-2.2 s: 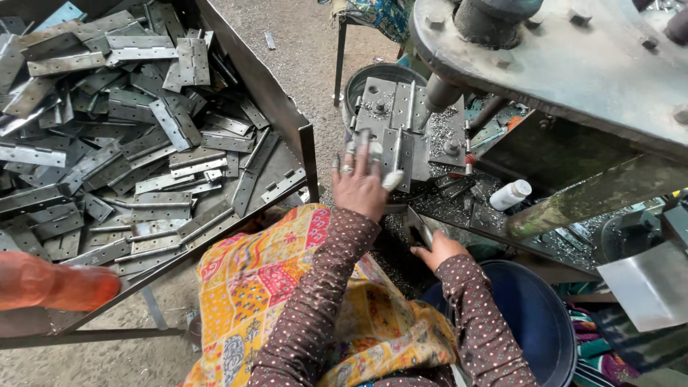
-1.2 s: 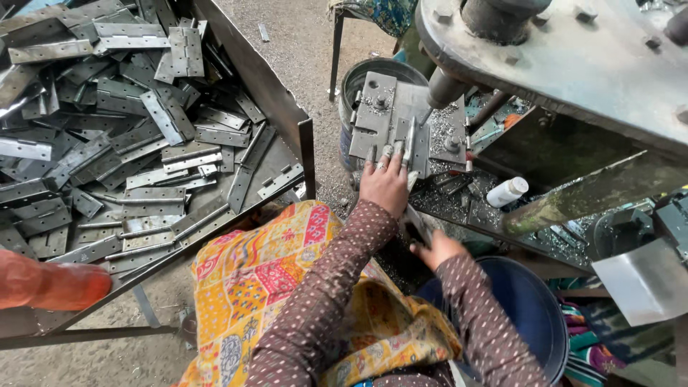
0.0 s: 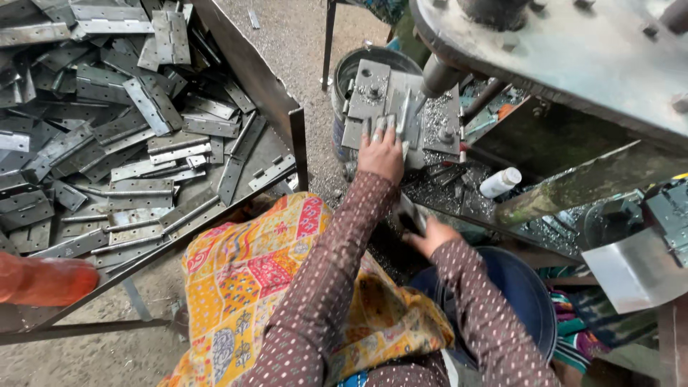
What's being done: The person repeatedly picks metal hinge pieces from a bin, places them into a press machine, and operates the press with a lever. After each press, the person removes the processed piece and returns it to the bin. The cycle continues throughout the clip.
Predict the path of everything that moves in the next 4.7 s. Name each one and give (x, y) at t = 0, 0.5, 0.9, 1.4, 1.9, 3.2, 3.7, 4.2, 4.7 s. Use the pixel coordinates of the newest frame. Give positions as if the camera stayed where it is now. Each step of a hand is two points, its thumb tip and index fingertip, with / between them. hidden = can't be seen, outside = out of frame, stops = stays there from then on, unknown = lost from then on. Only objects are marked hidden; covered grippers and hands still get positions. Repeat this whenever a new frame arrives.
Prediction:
steel butt hinge: (403, 116) (405, 105) (410, 83) (406, 91) (405, 125) (402, 130) (406, 132) (405, 129) (407, 126)
left hand: (397, 146)/(395, 135) (402, 141)/(397, 132) (404, 120)/(401, 116) (401, 120)/(400, 114) (401, 171)/(404, 154) (402, 150)/(396, 135) (410, 158)/(400, 138) (412, 149)/(402, 130) (409, 158)/(402, 139)
right hand: (407, 236)/(426, 223) (404, 242)/(427, 230) (402, 247)/(421, 242) (402, 246)/(422, 237) (408, 240)/(432, 230) (406, 243)/(428, 234) (407, 238)/(429, 229) (410, 237)/(428, 225) (404, 244)/(423, 232)

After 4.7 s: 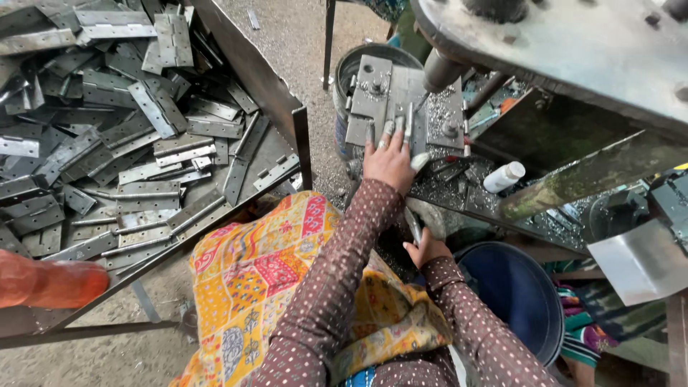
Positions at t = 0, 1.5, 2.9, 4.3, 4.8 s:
metal press lever handle: (414, 227) (418, 221) (440, 213) (419, 220) (418, 225)
steel butt hinge: (409, 127) (407, 93) (425, 87) hidden hidden
steel butt hinge: (148, 196) (148, 196) (139, 203) (412, 136) (411, 116)
left hand: (410, 158)/(403, 140) (406, 130)/(404, 128) (157, 198)/(148, 188) (407, 161)/(395, 151) (401, 152)/(398, 145)
right hand: (407, 244)/(426, 232) (413, 243)/(432, 237) (429, 234)/(453, 229) (415, 241)/(438, 232) (410, 247)/(433, 228)

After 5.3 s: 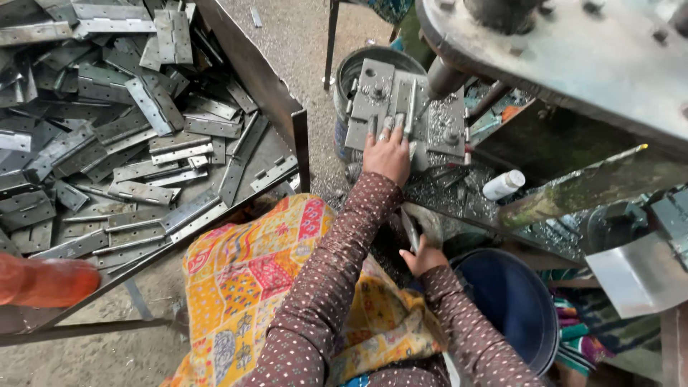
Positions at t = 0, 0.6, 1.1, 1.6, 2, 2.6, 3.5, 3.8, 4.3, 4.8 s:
metal press lever handle: (410, 231) (409, 228) (431, 223) (421, 219) (419, 219) (417, 217) (413, 235) (420, 223) (422, 221) (423, 227)
steel butt hinge: (410, 106) (406, 90) (413, 172) (394, 137) (407, 140) (406, 135) (407, 121) (409, 112) (409, 100) (409, 94)
left hand: (402, 151)/(399, 144) (399, 129)/(398, 128) (406, 198)/(404, 180) (404, 158)/(398, 149) (400, 168)/(397, 152) (399, 165)/(396, 151) (398, 163)/(395, 151) (405, 150)/(402, 140) (406, 143)/(404, 141) (386, 157)/(388, 140)
right hand: (399, 253)/(421, 238) (401, 250)/(422, 236) (418, 240)/(443, 233) (419, 243)/(442, 234) (412, 245)/(435, 235) (410, 244)/(433, 236) (404, 258)/(420, 253) (412, 247)/(432, 235) (415, 249)/(439, 241) (415, 246)/(438, 244)

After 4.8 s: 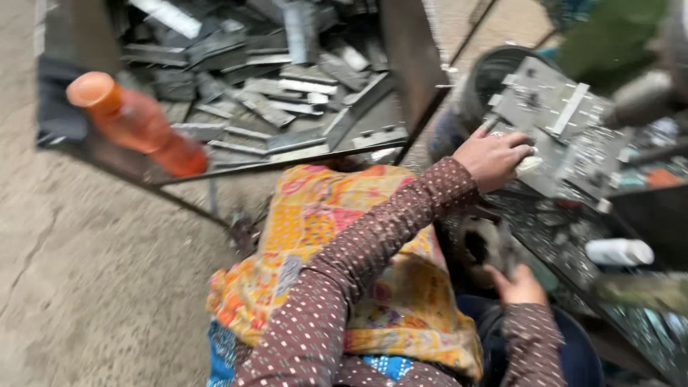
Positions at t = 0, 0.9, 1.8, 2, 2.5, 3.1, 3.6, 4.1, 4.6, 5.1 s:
metal press lever handle: (505, 254) (509, 256) (486, 259) (508, 245) (499, 254) (503, 252) (500, 255) (514, 249) stops
steel butt hinge: (569, 111) (569, 111) (569, 111) (589, 101) hidden hidden hidden hidden hidden hidden
steel butt hinge: (298, 145) (442, 101) (556, 154) (561, 151) (564, 145) (574, 131) (582, 118) (558, 195) (549, 153) (561, 161)
left hand: (517, 168)/(529, 152) (404, 113)/(430, 86) (528, 183)/(526, 167) (540, 183)/(534, 163) (534, 174)/(537, 157) (543, 166)/(543, 157) (548, 146)/(548, 138) (531, 207)/(541, 195) (529, 169)/(546, 148) (537, 196)/(531, 176)
right hand: (488, 268)/(514, 278) (491, 272)/(515, 280) (469, 274)/(493, 273) (490, 270)/(515, 271) (481, 272)/(503, 274) (486, 273)/(512, 276) (485, 269)/(505, 278) (503, 261)/(527, 265) (497, 264)/(526, 260) (495, 268)/(524, 268)

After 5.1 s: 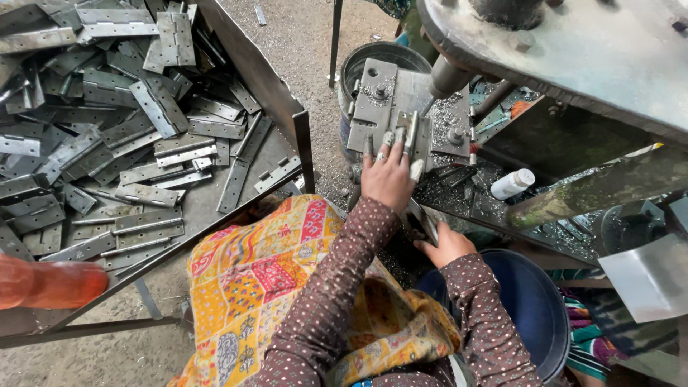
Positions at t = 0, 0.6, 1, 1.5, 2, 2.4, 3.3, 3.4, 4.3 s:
metal press lever handle: (426, 223) (421, 221) (420, 235) (418, 235) (419, 235) (434, 218) (437, 214) (435, 217) (422, 222)
steel butt hinge: (412, 138) (406, 131) (410, 118) (415, 108) (415, 94) (406, 91) (406, 91) (406, 91) (412, 94)
steel butt hinge: (185, 151) (185, 151) (185, 151) (185, 151) (185, 151) (185, 151) (204, 153) (197, 155) (407, 142)
left hand: (412, 172)/(402, 157) (402, 157)/(396, 145) (406, 159)/(401, 147) (409, 151)/(407, 142) (411, 132)/(409, 125) (350, 162)/(354, 142) (210, 173)/(210, 163) (216, 175)/(223, 163) (401, 168)/(398, 160)
right hand: (417, 244)/(440, 232) (415, 247)/(436, 228) (410, 256)/(431, 244) (406, 258)/(427, 245) (413, 255)/(435, 241) (428, 237)/(450, 232) (430, 239)/(448, 237) (425, 238)/(443, 235) (416, 243)/(438, 235)

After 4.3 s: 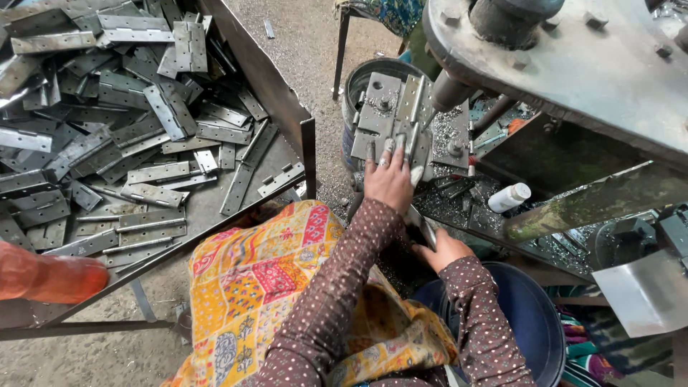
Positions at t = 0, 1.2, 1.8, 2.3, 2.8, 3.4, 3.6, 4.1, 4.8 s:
steel butt hinge: (412, 147) (415, 122) (416, 103) (415, 116) (417, 140) (415, 148) (416, 153) (416, 147) (396, 138)
left hand: (405, 173)/(402, 164) (408, 156)/(405, 147) (408, 135)/(409, 131) (409, 161)/(409, 154) (399, 169)/(406, 151) (407, 167)/(407, 156) (408, 190)/(408, 179) (418, 185)/(422, 164) (411, 163)/(417, 144)
right hand: (417, 248)/(440, 241) (416, 250)/(440, 237) (414, 254)/(438, 240) (416, 248)/(438, 240) (415, 249)/(441, 238) (416, 247)/(442, 234) (415, 246)/(439, 231) (418, 242)/(440, 229) (418, 241)/(438, 224)

